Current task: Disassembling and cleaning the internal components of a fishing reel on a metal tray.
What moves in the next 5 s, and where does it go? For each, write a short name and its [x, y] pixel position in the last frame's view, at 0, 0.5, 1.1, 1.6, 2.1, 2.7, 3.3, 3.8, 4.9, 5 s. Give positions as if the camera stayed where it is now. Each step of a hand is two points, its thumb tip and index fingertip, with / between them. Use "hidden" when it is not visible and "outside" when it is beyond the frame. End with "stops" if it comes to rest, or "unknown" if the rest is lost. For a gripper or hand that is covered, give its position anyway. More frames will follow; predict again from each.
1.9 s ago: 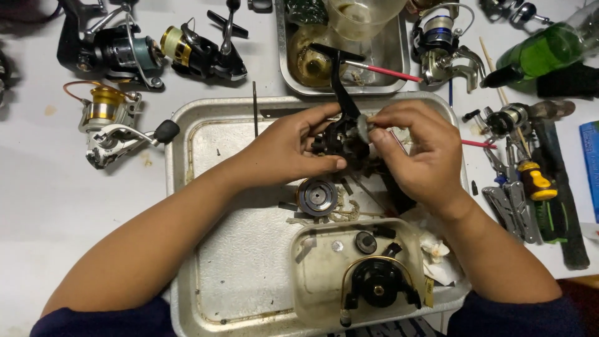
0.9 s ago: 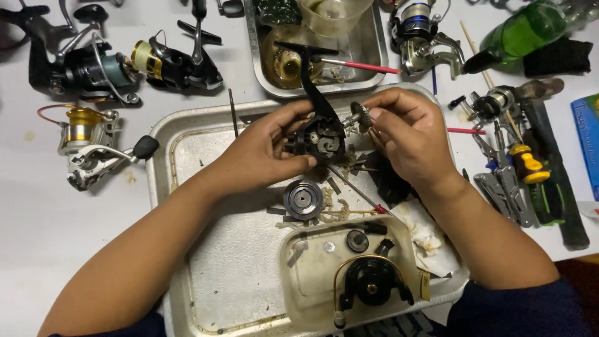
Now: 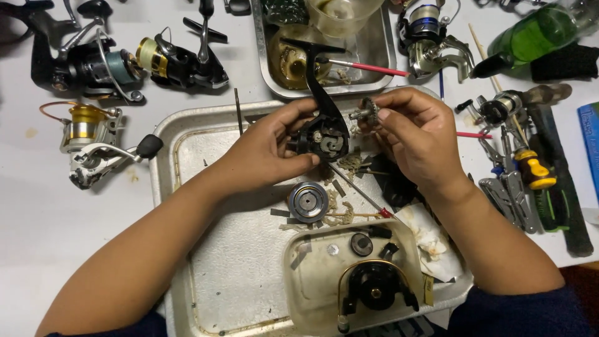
black reel body housing: [326, 125] [325, 123] [322, 120] [321, 117] [321, 119] [322, 118] [320, 117] [298, 85] [219, 213] [219, 214]
gray drive gear with shaft: [369, 113] [374, 112] [373, 110] [372, 108] [370, 109] [372, 107] [372, 110] [375, 107] [356, 117] [355, 117]
left hand: [309, 161]/[319, 104] [309, 161]/[319, 105] [306, 153]/[312, 99] [306, 152]/[309, 95] [304, 153]/[308, 95] [302, 154]/[310, 99] [303, 153]/[309, 97] [295, 120]/[282, 55] [221, 242]/[213, 189] [222, 242]/[212, 189]
right hand: [375, 109]/[372, 98] [380, 112]/[381, 97] [374, 116]/[379, 102] [381, 110]/[381, 96] [377, 110]/[378, 96] [379, 107]/[381, 94] [379, 106]/[378, 93] [386, 104]/[384, 96] [363, 113]/[362, 107] [363, 115]/[361, 110]

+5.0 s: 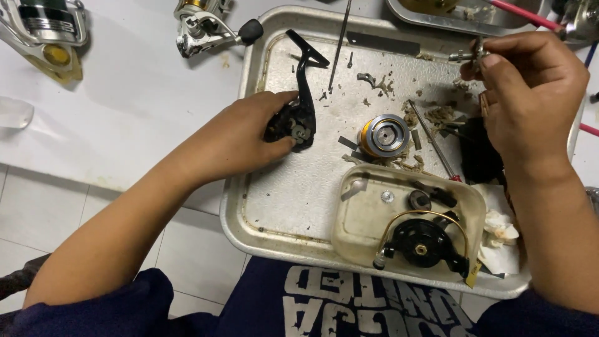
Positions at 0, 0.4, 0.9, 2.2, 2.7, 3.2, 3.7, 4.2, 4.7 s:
gray drive gear with shaft: [477, 57] [476, 58] [468, 61] [453, 64] [453, 64] [437, 81] [446, 70] [454, 73] [452, 74]
left hand: [293, 144]/[296, 92] [290, 146]/[294, 97] [289, 136]/[288, 76] [427, 65]/[426, 48] [431, 61]/[429, 52] [439, 101]/[452, 61] [439, 97]/[467, 52] [444, 91]/[470, 60] [444, 95]/[469, 64]
right hand: [488, 56]/[490, 48] [487, 58]/[489, 48] [476, 59]/[480, 51] [456, 82]/[464, 60] [457, 75]/[462, 65] [450, 84]/[454, 78] [450, 89]/[466, 65] [455, 94]/[470, 74] [453, 91]/[469, 82]

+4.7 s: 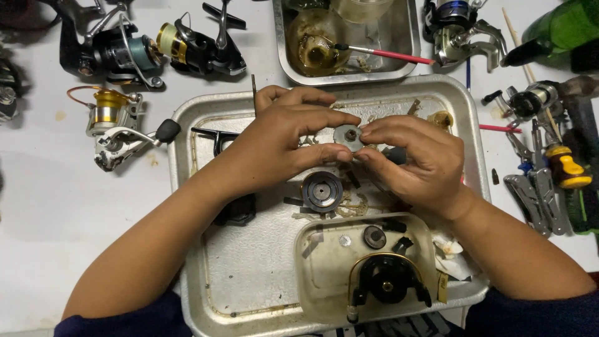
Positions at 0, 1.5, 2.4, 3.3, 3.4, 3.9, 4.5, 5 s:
gray drive gear with shaft: [349, 137] [335, 125] [298, 71] [298, 69] stops
red-handled paintbrush: [386, 53] [386, 53] [379, 54] [357, 70] [356, 69] [355, 75] [357, 71] [347, 82]
left hand: [348, 158]/[360, 124] [334, 141]/[347, 116] [297, 95]/[304, 56] [296, 92]/[298, 51] [295, 92]/[296, 50] stops
right hand: [356, 150]/[366, 139] [359, 138]/[366, 134] [394, 63]/[393, 43] [375, 74]/[374, 69] [375, 73]/[374, 68] [373, 79]/[372, 75] [373, 79]/[371, 74] [363, 87]/[363, 84]

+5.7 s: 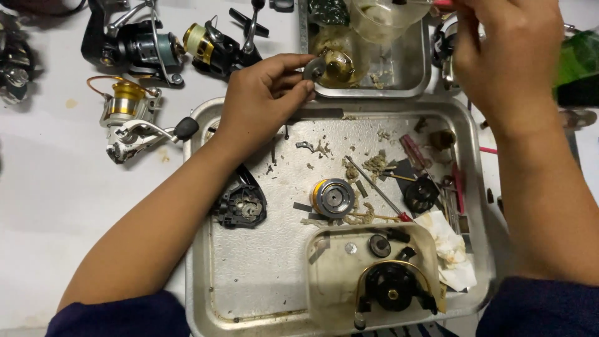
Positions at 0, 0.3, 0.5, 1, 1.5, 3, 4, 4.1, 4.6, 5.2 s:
gray drive gear with shaft: [314, 69] [310, 66] [308, 66] [308, 63] [312, 65] [323, 70] [370, 123] [366, 127] [358, 132] [330, 103]
red-handled paintbrush: [438, 3] outside outside outside [368, 71] [378, 16] [378, 16] [378, 16] [378, 16] hidden
left hand: [313, 89]/[315, 58] [307, 85]/[310, 56] [307, 86]/[308, 55] [307, 84]/[306, 52] [309, 87]/[308, 54] [319, 93]/[320, 59] [366, 145]/[375, 102] [366, 149]/[372, 107] [360, 153]/[364, 116] [335, 120]/[334, 88]

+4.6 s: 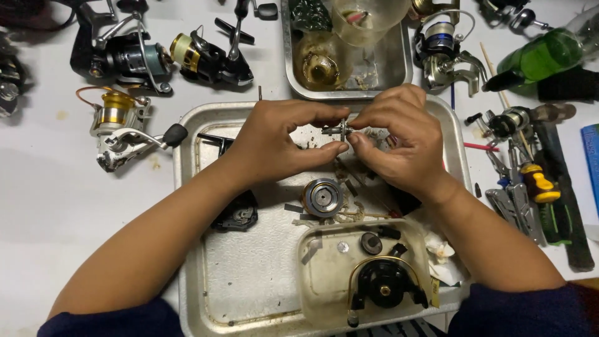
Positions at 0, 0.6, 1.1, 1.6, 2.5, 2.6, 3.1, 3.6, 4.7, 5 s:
gray drive gear with shaft: [342, 130] [314, 103] [301, 91] [297, 91] [295, 87] [295, 84] [294, 84] [291, 87] [286, 82] [284, 79]
left hand: [345, 151]/[347, 114] [319, 120]/[317, 89] [307, 104]/[300, 79] [302, 101]/[296, 75] [301, 99]/[292, 75] [298, 96]/[290, 73] [297, 95]/[289, 81] [293, 92]/[280, 80] [288, 88]/[276, 74] [288, 87]/[273, 74]
right hand: [348, 133]/[353, 127] [406, 128]/[406, 117] [447, 195]/[449, 189] [438, 248]/[440, 245] [453, 256]/[443, 245] [454, 260]/[442, 245] [438, 265]/[443, 257] [471, 236]/[459, 223] [374, 157]/[374, 152] [382, 141]/[393, 138]

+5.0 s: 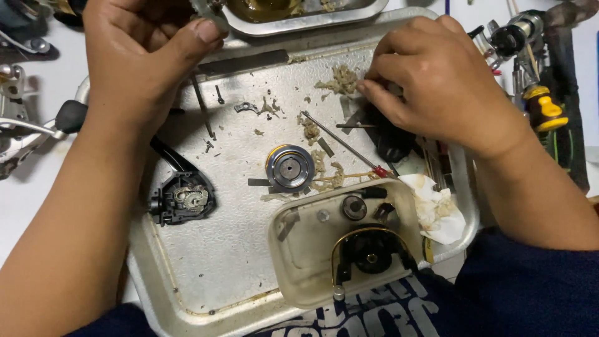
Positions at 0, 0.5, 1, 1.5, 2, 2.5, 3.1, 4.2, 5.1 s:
gray drive gear with shaft: [210, 11] [214, 13] [213, 1] outside [202, 1] [201, 13] outside [274, 105] [293, 137]
screwdriver with translucent red handle: [391, 99] [391, 99] [391, 99] [391, 99] [391, 99] [373, 86] outside [387, 72] [329, 121]
left hand: [218, 24]/[191, 5] [218, 19]/outside [220, 16]/outside [207, 12]/outside [210, 19]/outside [211, 30]/outside [186, 7]/outside [273, 123]/[272, 84] [280, 149]/[306, 104]
right hand: [364, 85]/[377, 79] [370, 127]/[365, 114] [465, 63]/[447, 33] [454, 149]/[458, 143] [438, 141]/[446, 137] [378, 97]/[379, 71] outside [417, 119]/[384, 57] [359, 148]/[324, 129]

